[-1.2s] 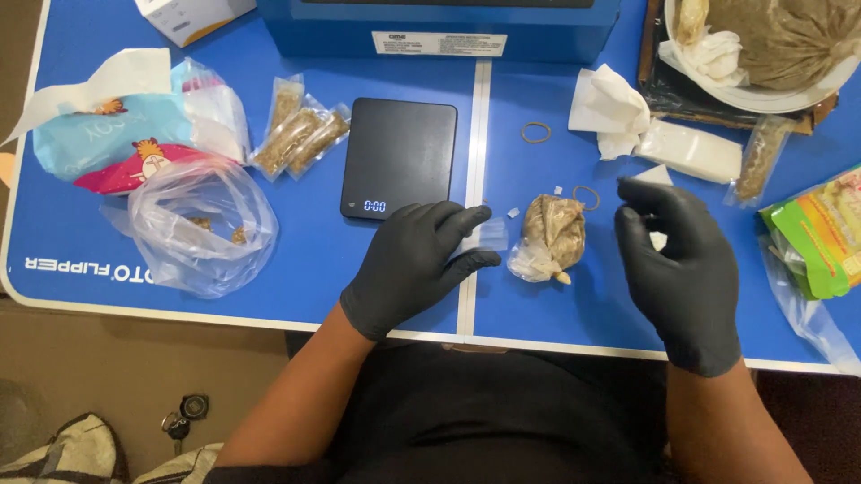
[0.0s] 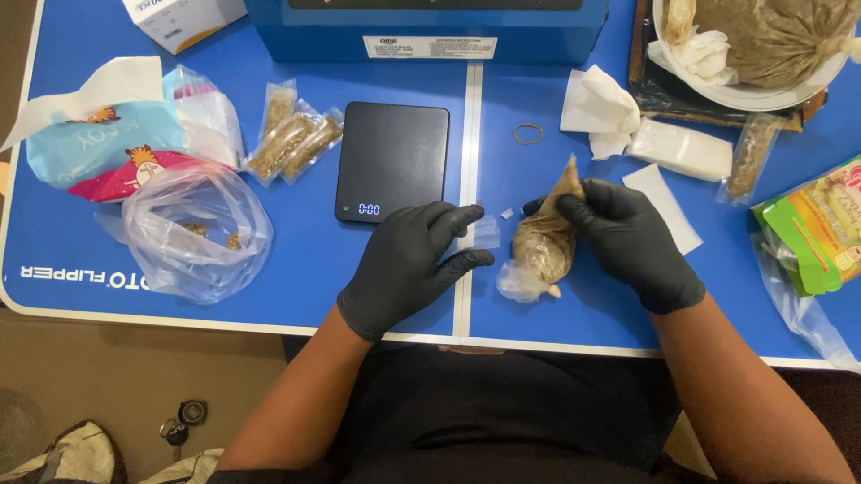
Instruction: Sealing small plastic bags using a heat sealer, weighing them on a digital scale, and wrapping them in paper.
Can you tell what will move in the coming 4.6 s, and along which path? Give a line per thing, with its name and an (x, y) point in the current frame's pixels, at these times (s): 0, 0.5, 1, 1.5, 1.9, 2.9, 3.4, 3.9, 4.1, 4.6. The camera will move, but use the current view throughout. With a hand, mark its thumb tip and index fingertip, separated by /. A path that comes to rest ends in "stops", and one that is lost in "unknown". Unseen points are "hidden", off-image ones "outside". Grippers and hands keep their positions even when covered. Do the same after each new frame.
plastic piping bag of brown paste: (545, 239) (543, 292) (554, 307) (557, 311) (560, 315) (542, 306) (540, 307) (542, 309) (545, 308) (566, 283)
small clear plastic pouch: (480, 234) (475, 230) (477, 247) (482, 255) (489, 267) (487, 270) (486, 271) (487, 269) (480, 264) (493, 254)
left hand: (487, 251)/(485, 203) (478, 248)/(477, 199) (479, 265)/(481, 212) (475, 268)/(484, 224) (475, 274)/(492, 237) (473, 274)/(487, 238) (478, 275)/(487, 240) (482, 283)/(493, 239) (489, 291)/(491, 229) (442, 261)/(453, 265)
right hand: (545, 191)/(544, 194) (530, 230)/(524, 244) (520, 252)/(509, 275) (519, 252)/(508, 275) (511, 251)/(509, 268) (513, 292)/(512, 268) (520, 287)/(520, 273) (522, 283)/(522, 277) (520, 276)/(515, 263) (542, 265)/(532, 243)

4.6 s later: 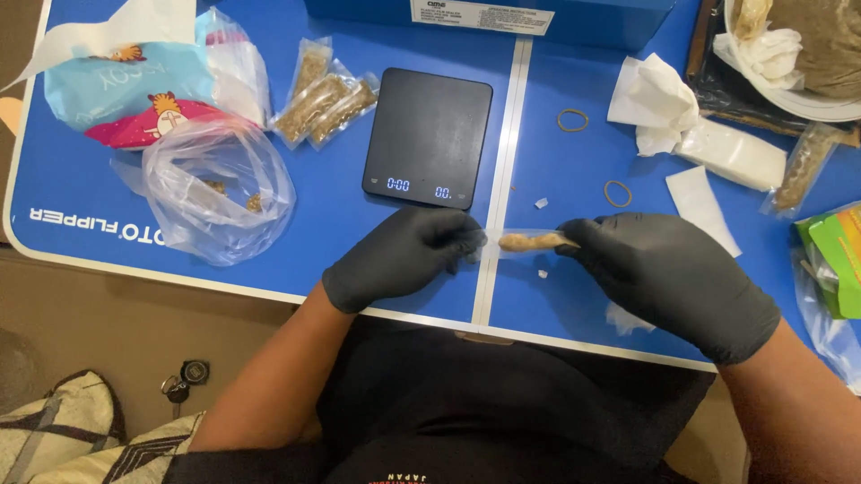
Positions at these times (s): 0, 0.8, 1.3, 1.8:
plastic piping bag of brown paste: (605, 280) (601, 272) (590, 272) (585, 272)
left hand: (473, 244)/(483, 250) (485, 238)/(500, 242) (497, 236)/(513, 244) (518, 237)/(537, 240)
right hand: (576, 259)/(568, 235) (578, 252)/(557, 220) (565, 250)/(557, 231) (565, 247)/(546, 226)

